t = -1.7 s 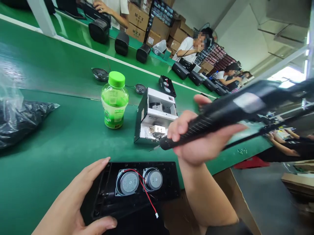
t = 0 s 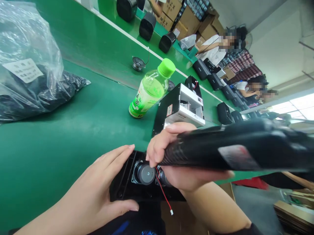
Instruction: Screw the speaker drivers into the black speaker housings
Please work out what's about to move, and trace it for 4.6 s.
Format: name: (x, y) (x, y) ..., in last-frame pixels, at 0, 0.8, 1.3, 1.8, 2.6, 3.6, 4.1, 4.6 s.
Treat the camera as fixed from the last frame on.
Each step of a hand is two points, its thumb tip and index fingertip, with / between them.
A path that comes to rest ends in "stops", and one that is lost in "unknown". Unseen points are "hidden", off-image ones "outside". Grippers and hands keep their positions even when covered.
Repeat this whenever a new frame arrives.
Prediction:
black electric screwdriver: (226, 146) (241, 148) (250, 158) (232, 182) (213, 158) outside outside outside
black speaker housing with two drivers: (146, 178) (151, 182) (168, 193) (145, 176) (144, 174) (158, 175) (155, 176) (222, 186)
left hand: (136, 200)/(132, 148) (130, 196)/(131, 150) (127, 171)/(139, 144) (130, 190)/(132, 147) (135, 198)/(132, 147) (129, 164)/(132, 166) (124, 160)/(129, 163) (183, 104)/(182, 112)

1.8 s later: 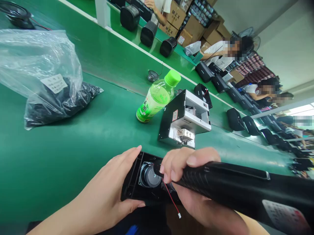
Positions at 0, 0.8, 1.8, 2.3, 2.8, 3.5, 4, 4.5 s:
black electric screwdriver: (235, 187) (218, 164) outside outside outside (246, 169) (283, 162) (313, 157)
black speaker housing with two drivers: (152, 180) (151, 178) (164, 181) (161, 181) (228, 192) (159, 180) (157, 179) (175, 179)
left hand: (136, 194)/(139, 151) (141, 202)/(139, 151) (135, 167)/(138, 170) (131, 163)/(136, 167) (189, 110)/(188, 118) (140, 200)/(140, 150) (144, 203)/(141, 149) (137, 167)/(141, 170)
right hand: (241, 227)/(192, 167) (245, 181)/(210, 148) unknown

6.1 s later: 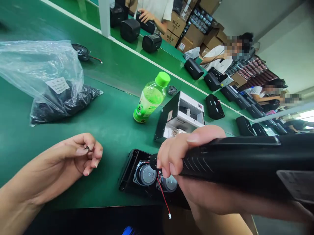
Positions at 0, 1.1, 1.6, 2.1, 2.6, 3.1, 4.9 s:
black electric screwdriver: hidden outside (249, 127) outside (232, 132) (212, 131) (276, 118)
black speaker housing with two drivers: (155, 180) (160, 178) (153, 179) (155, 181) (161, 178) (161, 177) (180, 168)
left hand: (90, 144)/(88, 151) (126, 170)/(132, 176) (124, 153)/(120, 158) (126, 191)/(128, 152) (142, 194)/(139, 152) (145, 194)/(139, 151) unknown

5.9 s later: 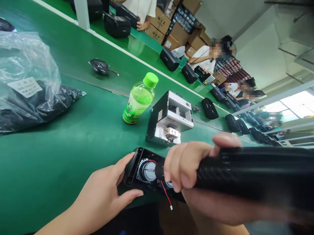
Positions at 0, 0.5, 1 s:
black electric screwdriver: (245, 174) (192, 170) (182, 193)
black speaker housing with two drivers: (155, 175) (143, 172) (141, 173)

